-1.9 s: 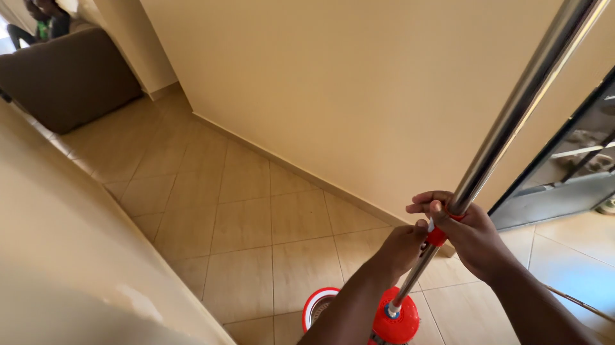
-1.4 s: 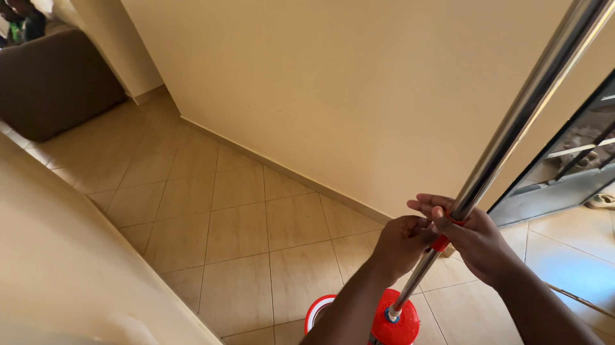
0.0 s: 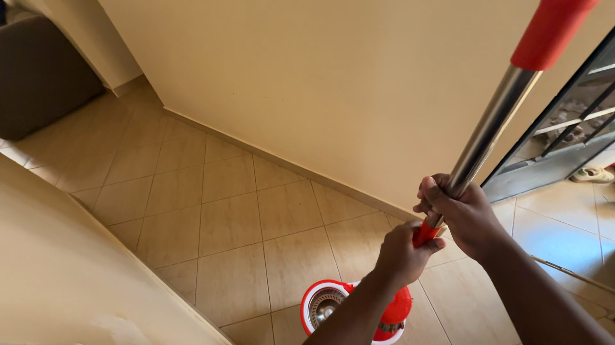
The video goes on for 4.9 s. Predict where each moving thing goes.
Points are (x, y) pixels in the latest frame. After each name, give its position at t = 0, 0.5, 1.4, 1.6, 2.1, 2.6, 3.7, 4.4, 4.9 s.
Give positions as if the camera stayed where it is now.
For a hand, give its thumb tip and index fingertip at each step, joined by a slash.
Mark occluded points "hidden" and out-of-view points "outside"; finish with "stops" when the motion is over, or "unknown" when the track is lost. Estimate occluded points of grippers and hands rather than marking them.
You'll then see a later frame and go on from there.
red spin mop with steel handle: (430, 228) (438, 232) (428, 242) (430, 239) (422, 246) (438, 238) (445, 226) (445, 239) (420, 234)
left hand: (445, 242)/(431, 234) (451, 244)/(443, 235) (435, 256)/(435, 235) (439, 253)/(437, 232) (427, 253)/(418, 241) (441, 243)/(447, 232) (460, 234)/(451, 223) (431, 249)/(434, 247) (436, 250)/(429, 232)
right hand: (427, 183)/(424, 198) (427, 195)/(424, 208) (415, 214)/(417, 218) (419, 209)/(423, 210) (414, 214)/(417, 217) (453, 194)/(455, 189) (467, 156)/(475, 171) (469, 181)/(470, 200) (420, 207)/(422, 207)

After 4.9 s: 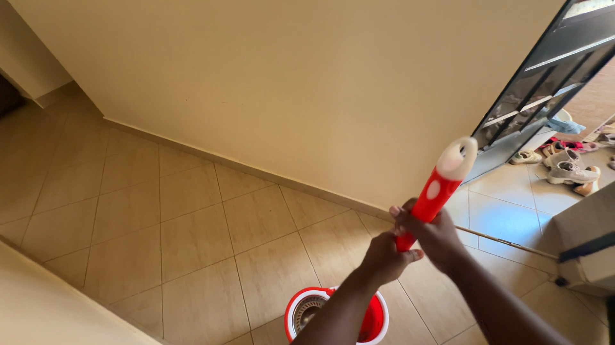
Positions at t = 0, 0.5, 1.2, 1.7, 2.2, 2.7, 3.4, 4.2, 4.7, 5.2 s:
red spin mop with steel handle: (406, 241) (408, 236) (413, 233) (419, 235) (402, 270) (386, 292) (408, 285) (387, 302) (388, 290) (406, 256)
left hand: (422, 254)/(412, 235) (424, 248)/(411, 236) (434, 235)/(419, 222) (428, 244)/(428, 224) (416, 283)/(406, 262) (379, 280)/(372, 268) (357, 259)/(362, 265) (379, 258)/(385, 262) (392, 268)/(402, 262) (411, 264)/(408, 240)
right hand: (405, 215)/(406, 215) (411, 191)/(416, 194) (427, 157)/(438, 167) (419, 194)/(428, 193) (413, 234)/(419, 237) (397, 261)/(403, 268) (429, 218)/(437, 219) (396, 267)/(404, 271) (400, 250)/(404, 259) (437, 203)/(427, 215)

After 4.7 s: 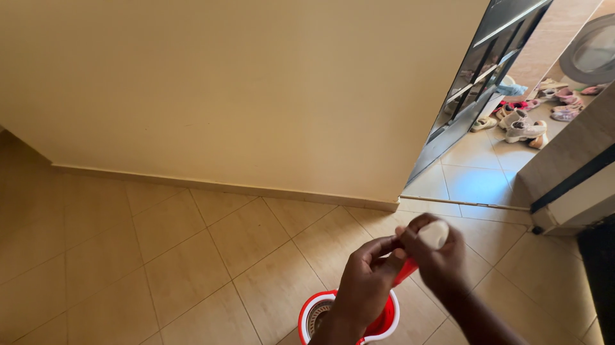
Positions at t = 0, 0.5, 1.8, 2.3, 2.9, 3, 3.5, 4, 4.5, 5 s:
red spin mop with steel handle: (403, 271) (415, 236) (399, 294) (391, 309) (393, 290) (393, 285) (391, 288) (383, 303) (387, 293) (389, 285)
left hand: (404, 250)/(409, 242) (422, 242)/(411, 221) (373, 259)/(370, 262) (360, 275)/(360, 279) (355, 278)/(355, 281) (357, 279)/(356, 281) (346, 259)/(346, 262) (340, 254)/(348, 265) (338, 258)/(347, 272) (342, 258)/(349, 264)
right hand: (404, 231)/(409, 238) (433, 180)/(426, 193) (428, 267)/(423, 269) (414, 285)/(409, 287) (449, 197)/(437, 220) (444, 193)/(434, 211) (433, 210)/(428, 221) (404, 256)/(401, 261) (408, 242)/(406, 251) (426, 186)/(429, 187)

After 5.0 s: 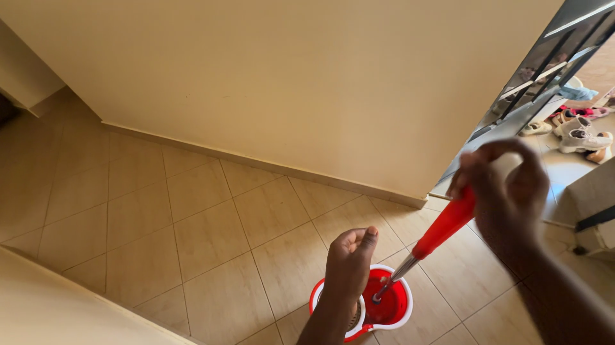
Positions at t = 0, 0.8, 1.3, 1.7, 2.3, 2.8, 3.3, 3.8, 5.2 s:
red spin mop with steel handle: (420, 252) (412, 271) (402, 281) (404, 280) (406, 263) (405, 268) (397, 283) (401, 294) (393, 265)
left hand: (372, 227)/(377, 236) (384, 246)/(385, 250) (369, 250)/(370, 254) (363, 250)/(361, 254) (373, 236)/(375, 248) (369, 235)/(347, 257) (357, 229)/(355, 255) (352, 246)/(353, 265) (351, 249)/(353, 266)
right hand: (475, 159)/(477, 161) (446, 228)/(453, 225) (420, 254)/(424, 250) (426, 249)/(423, 249) (448, 179)/(449, 183) (449, 210)/(445, 208) (419, 246)/(420, 244) (416, 268)/(414, 268) (404, 191)/(406, 191)

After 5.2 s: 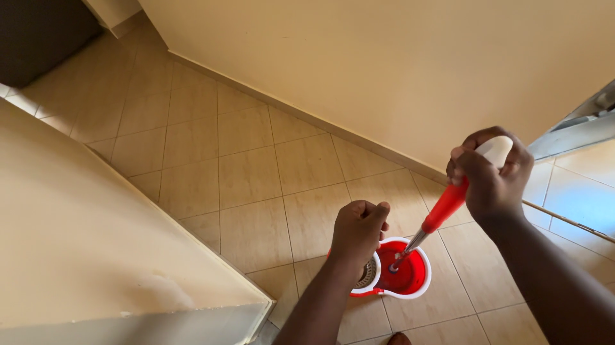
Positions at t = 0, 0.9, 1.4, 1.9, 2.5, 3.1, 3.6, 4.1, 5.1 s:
red spin mop with steel handle: (429, 226) (414, 259) (432, 248) (428, 212) (453, 215) (439, 229) (450, 228) (449, 199) (441, 195)
left hand: (387, 205)/(384, 221) (382, 208)/(379, 224) (395, 215)/(390, 227) (446, 224)/(436, 210) (483, 223)/(478, 202) (406, 244)/(400, 231) (423, 242)/(415, 221) (445, 220)/(439, 214) (438, 222)/(431, 213)
right hand: (464, 155)/(466, 155) (437, 247)/(432, 245) (478, 220)/(472, 216) (442, 167)/(434, 134) (430, 223)/(433, 213) (456, 186)/(466, 202) (497, 166)/(516, 176) (495, 113)/(482, 109) (478, 137)/(467, 156)

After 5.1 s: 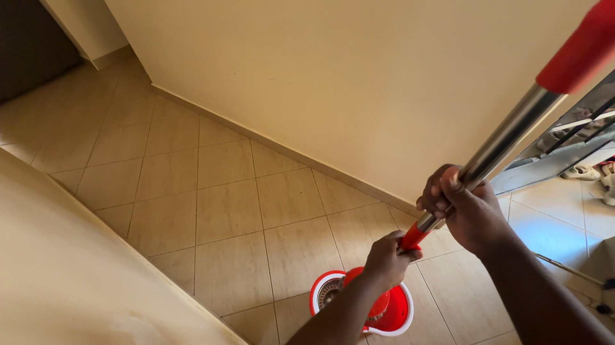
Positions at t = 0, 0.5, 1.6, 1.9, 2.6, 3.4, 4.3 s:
red spin mop with steel handle: (421, 229) (420, 234) (414, 222) (416, 225) (416, 223) (409, 229) (404, 231)
left hand: (419, 254)/(413, 245) (425, 251)/(417, 244) (433, 248)/(421, 239) (432, 254)/(425, 246) (435, 238)/(419, 224) (428, 250)/(413, 227) (413, 241)/(406, 233)
right hand: (450, 177)/(441, 193) (421, 198)/(419, 225) (398, 203)/(405, 217) (396, 203)/(404, 222) (404, 189)/(408, 207) (409, 189)/(410, 214) (404, 183)/(409, 205)

